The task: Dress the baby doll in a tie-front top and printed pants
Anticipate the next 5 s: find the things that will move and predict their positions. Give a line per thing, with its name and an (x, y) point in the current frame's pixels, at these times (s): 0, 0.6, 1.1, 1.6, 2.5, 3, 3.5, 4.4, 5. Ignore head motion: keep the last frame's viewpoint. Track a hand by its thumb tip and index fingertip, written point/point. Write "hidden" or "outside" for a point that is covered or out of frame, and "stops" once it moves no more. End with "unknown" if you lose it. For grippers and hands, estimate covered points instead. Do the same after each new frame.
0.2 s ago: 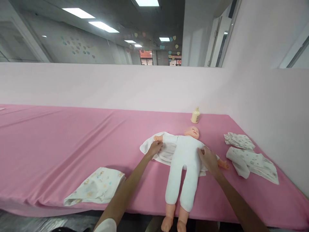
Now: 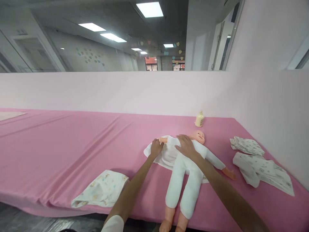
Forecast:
baby doll with white cloth body: (188, 164) (188, 164) (187, 165) (188, 165) (191, 165) (186, 163) (181, 163) (184, 164) (184, 165)
white printed tie-front top: (167, 153) (166, 154) (168, 154) (177, 147) (182, 151) (185, 152) (204, 163) (201, 161) (204, 158)
left hand: (162, 143)/(163, 144) (163, 136)/(160, 139) (176, 146)/(174, 147) (176, 160)/(178, 154) (202, 155)/(204, 152) (206, 155)/(210, 151) (197, 148)/(199, 146) (220, 153)/(217, 150) (216, 150)/(212, 150)

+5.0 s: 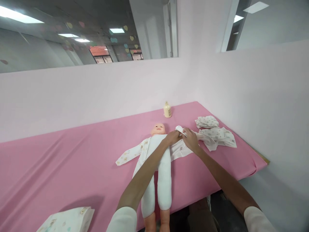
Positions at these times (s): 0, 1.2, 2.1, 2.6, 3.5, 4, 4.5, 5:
white printed tie-front top: (173, 148) (155, 147) (161, 152) (161, 151) (160, 152) (160, 153) stops
left hand: (183, 136)/(181, 137) (153, 160)/(152, 161) (151, 143)/(152, 142) (152, 139)/(153, 138) (154, 138)/(156, 139) (155, 140)/(158, 140) (156, 139)/(157, 142) (155, 137)/(154, 142)
right hand: (185, 135)/(183, 134) (176, 147)/(174, 150) (162, 136)/(161, 137) (161, 133)/(158, 137) (160, 135)/(159, 139) (157, 135)/(155, 138) (157, 137)/(153, 139) (156, 139)/(152, 142)

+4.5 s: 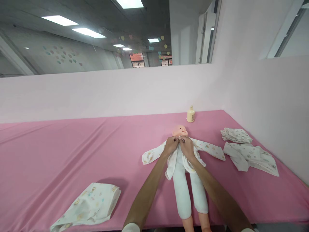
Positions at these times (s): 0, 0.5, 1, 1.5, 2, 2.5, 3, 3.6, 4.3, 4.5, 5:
white printed tie-front top: (182, 155) (181, 156) (181, 156) (181, 153) (181, 151) stops
left hand: (179, 140)/(179, 144) (179, 138)/(177, 143) (179, 139)/(177, 142) (180, 144)/(178, 146) (174, 150)/(176, 148) (177, 147)/(178, 147) (179, 151)/(182, 150) (180, 150)/(183, 152) (181, 145)/(181, 151) stops
right hand: (181, 139)/(177, 140) (179, 141)/(176, 142) (180, 140)/(178, 140) (185, 148)/(182, 146) (188, 149)/(185, 150) (189, 147)/(186, 148) (187, 147)/(184, 145) (186, 153)/(180, 149) (184, 153)/(181, 145) stops

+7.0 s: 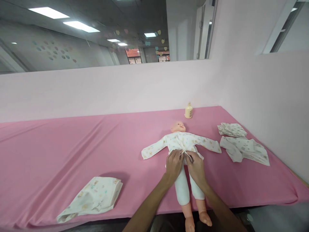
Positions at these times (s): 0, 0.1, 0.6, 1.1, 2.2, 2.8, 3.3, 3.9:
left hand: (181, 154)/(184, 154) (182, 154)/(184, 155) (182, 155)/(186, 155) (182, 150)/(183, 157) (177, 165)/(179, 163) (180, 171)/(183, 173) (167, 172)/(171, 170) (166, 141)/(169, 141)
right hand: (187, 154)/(184, 154) (188, 155)/(184, 154) (187, 157)/(182, 154) (186, 159)/(180, 152) (189, 168)/(186, 160) (189, 169)/(184, 169) (197, 166)/(194, 163) (192, 135)/(192, 137)

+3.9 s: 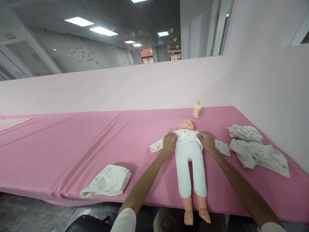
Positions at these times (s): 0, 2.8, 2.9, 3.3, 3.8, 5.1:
white printed baby pants: (109, 181) (146, 159) (162, 154) (174, 160) (175, 162) (182, 165)
left hand: (172, 138)/(175, 139) (102, 156)/(107, 147) unknown
right hand: (199, 134)/(199, 136) (175, 170)/(173, 169) (178, 162)/(178, 163) (177, 170)/(171, 157) (178, 173)/(174, 158) (210, 149)/(199, 152)

